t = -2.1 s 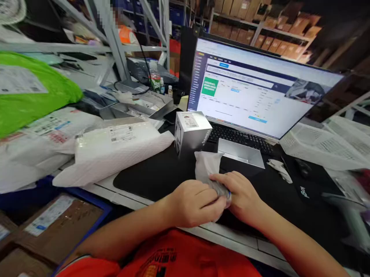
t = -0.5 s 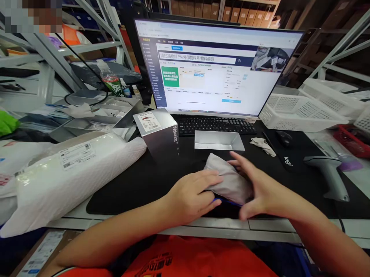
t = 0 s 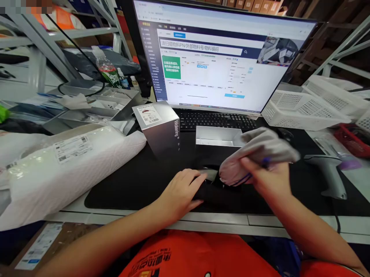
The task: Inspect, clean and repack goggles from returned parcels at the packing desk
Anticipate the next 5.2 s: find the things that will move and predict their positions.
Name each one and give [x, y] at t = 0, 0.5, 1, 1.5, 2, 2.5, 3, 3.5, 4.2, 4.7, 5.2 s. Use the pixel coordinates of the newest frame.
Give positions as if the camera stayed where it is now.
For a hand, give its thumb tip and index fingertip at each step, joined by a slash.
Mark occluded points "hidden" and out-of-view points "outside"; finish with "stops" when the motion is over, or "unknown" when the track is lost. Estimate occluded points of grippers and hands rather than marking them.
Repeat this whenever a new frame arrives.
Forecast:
light gray drawstring pouch with blue cord: [254, 155] [204, 190] [212, 182] hidden hidden hidden hidden hidden hidden hidden hidden
black zippered goggles case: [223, 194] [218, 203] [211, 194] [212, 185] [211, 206] [191, 179] [182, 180] [200, 195] [235, 183] hidden hidden
open silver inner box tray: [219, 138] [219, 138] [219, 138] [219, 138] [219, 138] [219, 138] [219, 138] [219, 138] [219, 138] [219, 139] [218, 167]
left hand: [200, 196]/[205, 180] [203, 207]/[199, 197] [189, 201]/[194, 190] [189, 190]/[188, 173] unknown
right hand: [242, 157]/[251, 144] [211, 201]/[196, 183] [253, 223]/[238, 198] [227, 199]/[229, 161] [228, 221]/[229, 174] [210, 213]/[204, 206] [217, 210]/[226, 223] [246, 171]/[253, 185] [242, 167]/[237, 141] unknown

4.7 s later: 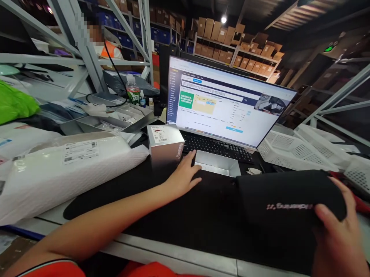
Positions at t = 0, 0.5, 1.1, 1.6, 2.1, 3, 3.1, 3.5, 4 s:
black zippered goggles case: hidden hidden [211, 191] [204, 199] [222, 198] [238, 201] [237, 208] hidden hidden
open silver inner box tray: [217, 167] [213, 196] [212, 193] [203, 202] [221, 205] [240, 202] [237, 209] hidden hidden
silver box sleeve with goggles picture: [165, 148] [165, 148] [165, 148] [165, 148] [156, 154] [178, 193] [186, 201] [189, 196] [203, 184]
left hand: [203, 180]/[205, 173] [194, 213]/[200, 215] [194, 207]/[197, 207] [177, 158]/[173, 139] [162, 158]/[159, 123] [155, 216]/[157, 171] [164, 223]/[166, 175] [167, 214]/[168, 169] [195, 203]/[205, 150]

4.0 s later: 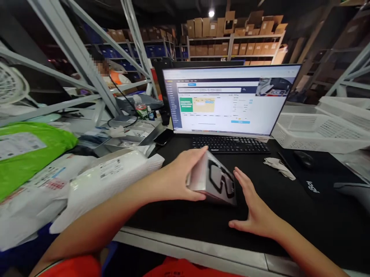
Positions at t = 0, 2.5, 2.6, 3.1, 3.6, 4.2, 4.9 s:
silver box sleeve with goggles picture: [214, 179] [231, 176] stops
yellow sticker sheet: hidden hidden [134, 179] hidden hidden [141, 185] [141, 185]
gray handheld barcode scanner: [356, 192] outside [369, 197] hidden outside outside outside
black computer mouse: [304, 158] [304, 158] [304, 158] [304, 158] [304, 158] [312, 157] [306, 158]
right hand: [231, 221]/[236, 173] [350, 196]/[357, 202] [339, 187]/[342, 191] [314, 217]/[307, 213] outside [304, 156]/[313, 149] [298, 162]/[303, 152]

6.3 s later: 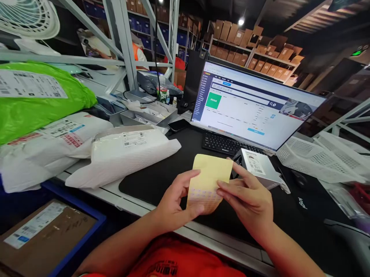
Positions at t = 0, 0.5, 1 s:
yellow sticker sheet: [208, 184] [210, 188] [205, 195]
left hand: [201, 209]/[195, 174] [208, 194]/[206, 180] [209, 185]/[205, 174]
right hand: [222, 190]/[217, 184] [229, 199]/[218, 198] [226, 212]/[213, 207]

